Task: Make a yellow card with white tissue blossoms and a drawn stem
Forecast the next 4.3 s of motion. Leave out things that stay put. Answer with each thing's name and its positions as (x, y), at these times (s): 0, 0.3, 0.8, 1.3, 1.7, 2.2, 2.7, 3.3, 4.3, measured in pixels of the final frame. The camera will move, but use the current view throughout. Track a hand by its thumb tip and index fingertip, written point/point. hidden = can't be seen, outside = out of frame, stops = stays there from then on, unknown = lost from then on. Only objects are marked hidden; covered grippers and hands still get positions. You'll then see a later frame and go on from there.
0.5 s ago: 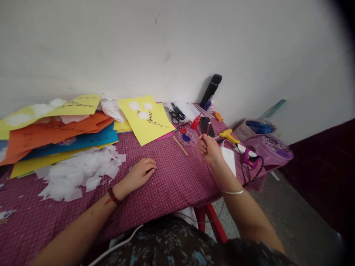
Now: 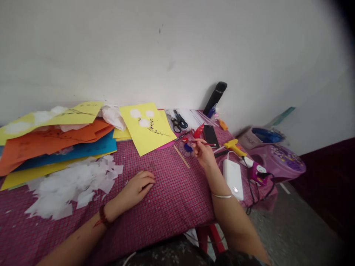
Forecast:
red pencil: (200, 143) (201, 143) (199, 141) (208, 143) (200, 142) (200, 144) (199, 171) (199, 171) hidden
black-handled scissors: (176, 124) (176, 124) (176, 124) (176, 124) (176, 124) (176, 124) (176, 124) (175, 122) (165, 181)
left hand: (152, 184)/(156, 185) (151, 183)/(155, 184) (151, 183)/(155, 184) (153, 182)/(156, 185) (139, 178)/(133, 189) (137, 172)/(134, 183) (132, 166)/(130, 179) (150, 162)/(158, 152) (151, 142)/(150, 138)
right hand: (198, 141)/(196, 141) (203, 140)/(197, 141) (201, 141)/(201, 142) (214, 139)/(213, 144) (205, 142)/(203, 141) (204, 144)/(200, 146) (192, 143)/(186, 138) (177, 126)/(180, 120) (167, 141)/(164, 140)

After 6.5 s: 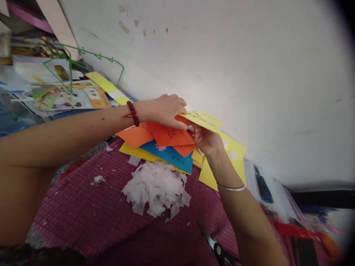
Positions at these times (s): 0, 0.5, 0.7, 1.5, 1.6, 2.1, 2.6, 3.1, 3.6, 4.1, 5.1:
yellow card with four blossoms and writing: (200, 120) (208, 105) (210, 113) (208, 109) (214, 108) (191, 134) (180, 141) (180, 145) (181, 145) (193, 128) (189, 133)
orange blossom card: (169, 134) (187, 112) (191, 118) (193, 118) (198, 113) (155, 108) (155, 108) (155, 108) (155, 108) (180, 138) (157, 111)
orange blossom card: (186, 149) (167, 131) (177, 138) (181, 132) (188, 125) hidden hidden hidden hidden (187, 153) hidden
white tissue sheet: (199, 133) (199, 133) (199, 133) (199, 133) (199, 133) (199, 133) (199, 133) (198, 129) (216, 121) (196, 126) (195, 120)
left hand: (185, 123)/(179, 116) (184, 101)/(183, 101) (186, 105)/(180, 109) (183, 111)/(181, 111) (187, 107)/(185, 109) (178, 145)/(177, 149) (157, 162)/(161, 167) (154, 160)/(157, 166) (158, 160)/(159, 165) (178, 138)/(173, 141) (174, 146)/(173, 148)
right hand: (200, 123)/(197, 123) (180, 142)/(177, 140) (196, 123)/(196, 128) (193, 140)/(191, 142) (201, 128)/(200, 130) (200, 162)/(194, 156) (221, 163)/(217, 156) (201, 128)/(198, 125) (230, 114)/(228, 109) (211, 125)/(207, 119) unknown

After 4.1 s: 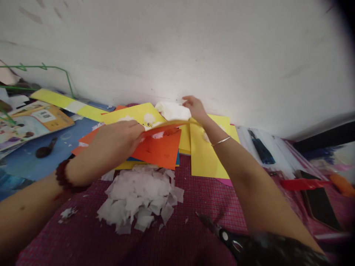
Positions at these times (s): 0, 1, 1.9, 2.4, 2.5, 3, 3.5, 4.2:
yellow card with three blossoms: (210, 148) (210, 148) (210, 148) (210, 148) (210, 148) (229, 131) (224, 149) (224, 149)
yellow card with four blossoms and writing: (141, 119) (147, 124) (141, 122) (141, 124) (140, 124) (142, 123) (144, 126) (156, 137)
orange blossom card: (161, 131) (116, 110) (116, 111) (115, 111) (115, 111) (116, 111) (117, 110) (120, 111)
stack of colored paper with yellow top sheet: (185, 140) hidden (185, 130) (187, 131) (188, 130) (201, 125) (192, 140) (211, 154)
left hand: (140, 135)/(137, 141) (145, 145)/(145, 147) (152, 141)/(150, 145) (153, 143)/(151, 146) (152, 143)/(150, 146) (153, 143)/(149, 147) (156, 148)/(154, 152) (185, 180)/(191, 169)

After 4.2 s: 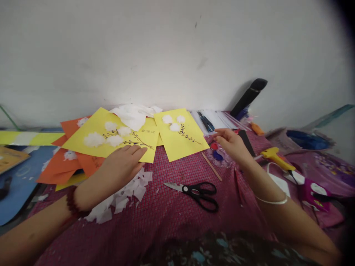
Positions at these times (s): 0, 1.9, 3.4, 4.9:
yellow card with four blossoms and writing: (111, 137) (88, 141) stops
stack of colored paper with yellow top sheet: (158, 137) (158, 137) (185, 125) (184, 116)
left hand: (142, 161)/(146, 152) (93, 140)/(76, 126) (183, 133)/(189, 119) (180, 131)/(182, 126)
right hand: (215, 137)/(212, 131) (192, 175)/(185, 172) (194, 175)/(186, 174) (193, 176)/(186, 176)

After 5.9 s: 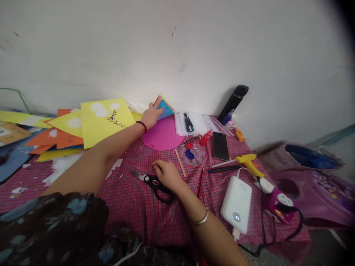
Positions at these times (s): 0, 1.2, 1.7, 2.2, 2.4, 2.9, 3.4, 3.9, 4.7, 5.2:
stack of colored paper with yellow top sheet: (163, 107) (153, 123) stops
blue and black utility knife: (188, 123) (188, 123) (188, 123) (188, 123) (188, 123) (188, 123) (189, 125) (180, 170) (180, 170) (180, 173)
left hand: (158, 116)/(164, 111) (176, 129)/(181, 129) (179, 130)/(177, 131) (177, 143)/(178, 137) (177, 146)/(181, 142) (178, 137)/(176, 138) (175, 127)/(176, 130) (175, 119)/(176, 128) (174, 118)/(175, 126) (172, 118)/(174, 126)
right hand: (156, 166)/(150, 166) (156, 167)/(150, 166) (156, 166)/(151, 166) (165, 159)/(161, 158) (171, 154)/(166, 154) (191, 124)/(193, 120) (191, 130)/(191, 124) (183, 156)/(182, 149) (175, 145)/(175, 146) (171, 162)/(172, 162)

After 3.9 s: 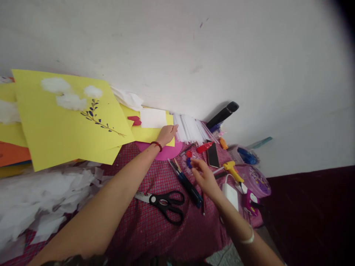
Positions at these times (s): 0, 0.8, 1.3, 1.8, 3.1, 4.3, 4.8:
blue and black utility knife: (187, 185) (187, 185) (189, 189) (190, 196) (197, 186) stops
left hand: (178, 125)/(176, 134) (176, 122)/(176, 132) (174, 122)/(174, 131) (168, 116)/(171, 124) (176, 134)/(175, 136) (171, 131)/(175, 125) (172, 130)/(174, 124)
right hand: (192, 170)/(189, 162) (180, 155)/(178, 156) (175, 175)/(175, 174) (173, 177)/(173, 172) (181, 121)/(181, 124) (176, 130)/(179, 124) (174, 130)/(176, 123)

